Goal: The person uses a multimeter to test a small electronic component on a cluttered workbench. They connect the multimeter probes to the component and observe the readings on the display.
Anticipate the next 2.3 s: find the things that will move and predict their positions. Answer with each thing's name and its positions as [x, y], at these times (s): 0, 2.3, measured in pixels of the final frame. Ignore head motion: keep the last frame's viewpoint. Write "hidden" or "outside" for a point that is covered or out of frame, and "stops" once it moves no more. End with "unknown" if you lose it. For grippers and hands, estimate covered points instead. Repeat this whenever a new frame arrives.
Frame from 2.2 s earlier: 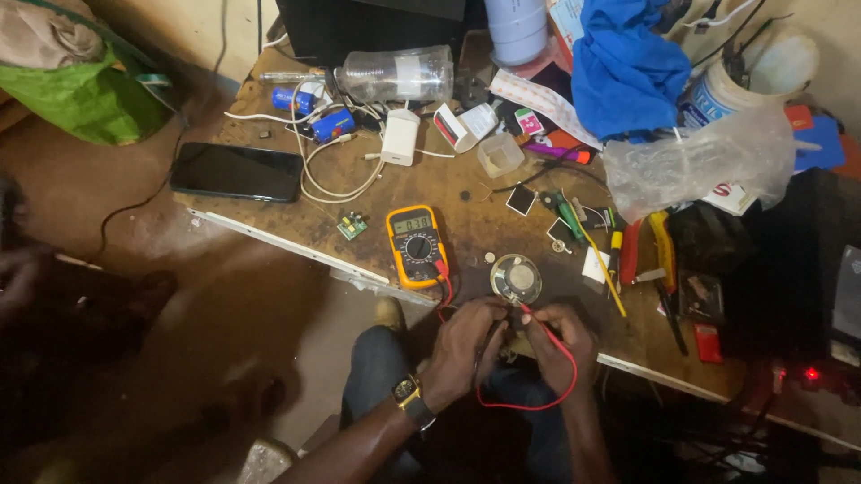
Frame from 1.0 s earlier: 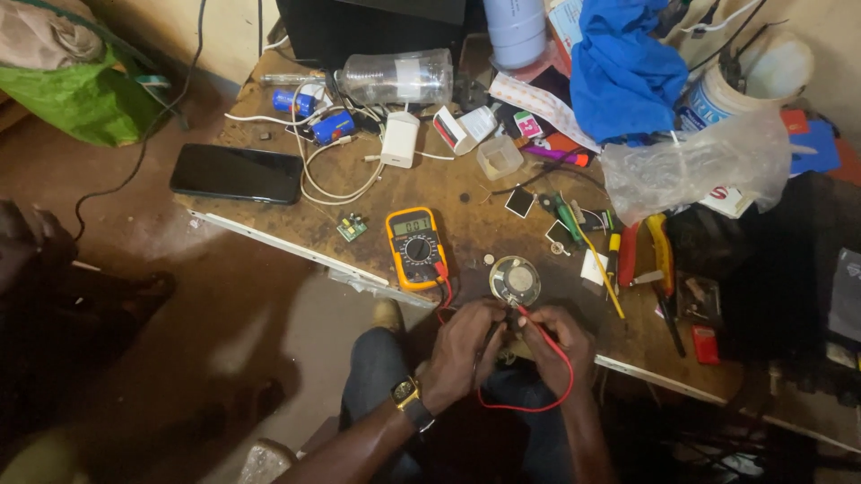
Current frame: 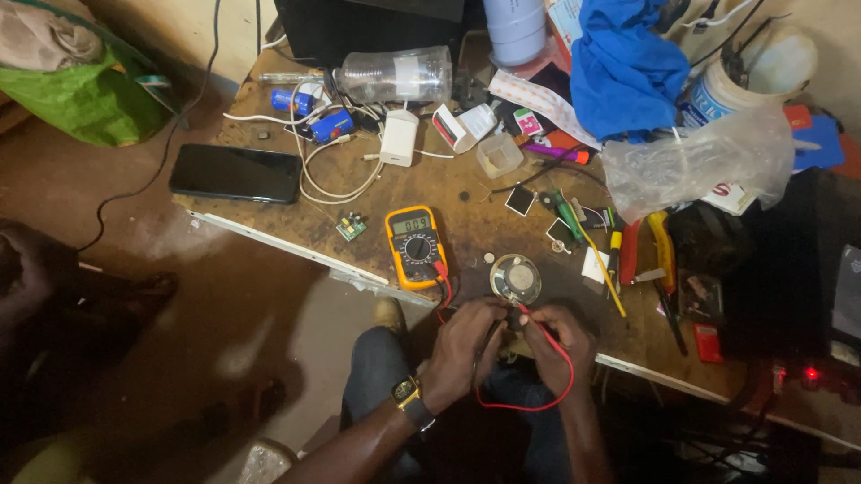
red multimeter probe: [541, 327] [521, 323]

